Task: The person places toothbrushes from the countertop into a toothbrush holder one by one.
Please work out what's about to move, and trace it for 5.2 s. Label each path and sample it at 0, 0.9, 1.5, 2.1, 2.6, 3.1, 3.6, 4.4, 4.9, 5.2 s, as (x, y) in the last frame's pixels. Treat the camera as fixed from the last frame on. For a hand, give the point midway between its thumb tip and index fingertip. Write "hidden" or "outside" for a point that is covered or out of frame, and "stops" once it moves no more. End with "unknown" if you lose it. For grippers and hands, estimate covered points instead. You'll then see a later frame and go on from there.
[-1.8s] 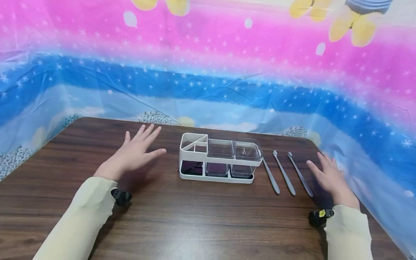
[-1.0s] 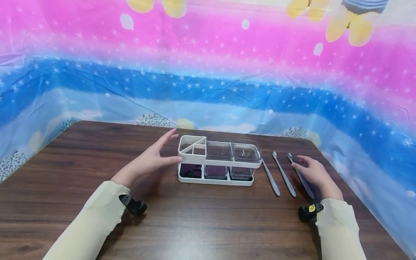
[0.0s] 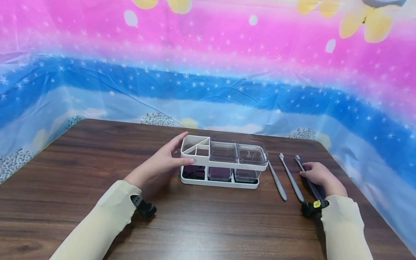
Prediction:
gray toothbrush: (309, 180) (308, 167) (290, 139) (238, 113) (214, 108) (208, 121) (201, 138) (200, 147) stops
right hand: (293, 167) (294, 155) (277, 127) (227, 101) (208, 99) (203, 113) (198, 130) (196, 139) stops

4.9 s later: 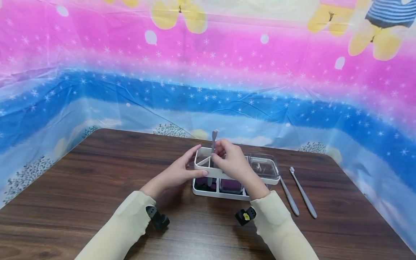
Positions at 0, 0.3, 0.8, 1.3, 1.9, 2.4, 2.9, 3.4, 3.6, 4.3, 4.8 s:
gray toothbrush: (303, 192) (303, 192) (303, 192) (303, 192) (303, 192) (303, 192) (304, 193) (304, 193) (303, 192) (302, 181) (294, 168)
right hand: (208, 150) (208, 150) (233, 139) (281, 142) (290, 160) (289, 170) (288, 176) (288, 177) (288, 177) (286, 164) (280, 151)

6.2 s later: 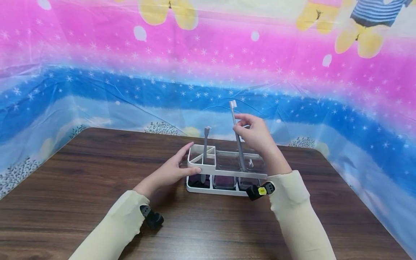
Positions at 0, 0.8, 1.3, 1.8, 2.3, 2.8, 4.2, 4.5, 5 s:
gray toothbrush: (238, 136) (231, 124) (225, 133) (216, 146) (214, 152) stops
right hand: (228, 121) (229, 114) (223, 125) (213, 137) (210, 145) (210, 148) (264, 129) (272, 135) (268, 153)

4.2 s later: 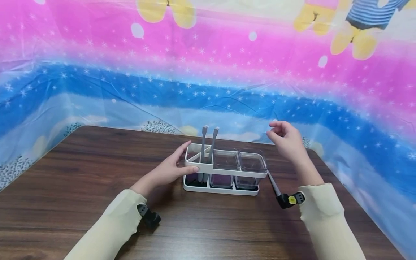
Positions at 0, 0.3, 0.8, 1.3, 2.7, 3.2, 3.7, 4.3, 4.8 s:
gray toothbrush: (274, 183) (274, 183) (274, 183) (275, 185) (276, 181) (282, 161) (267, 142) (228, 130) (211, 119)
right hand: (261, 129) (269, 135) (264, 152) (262, 164) (262, 168) (268, 147) (255, 130) (217, 115) (208, 109)

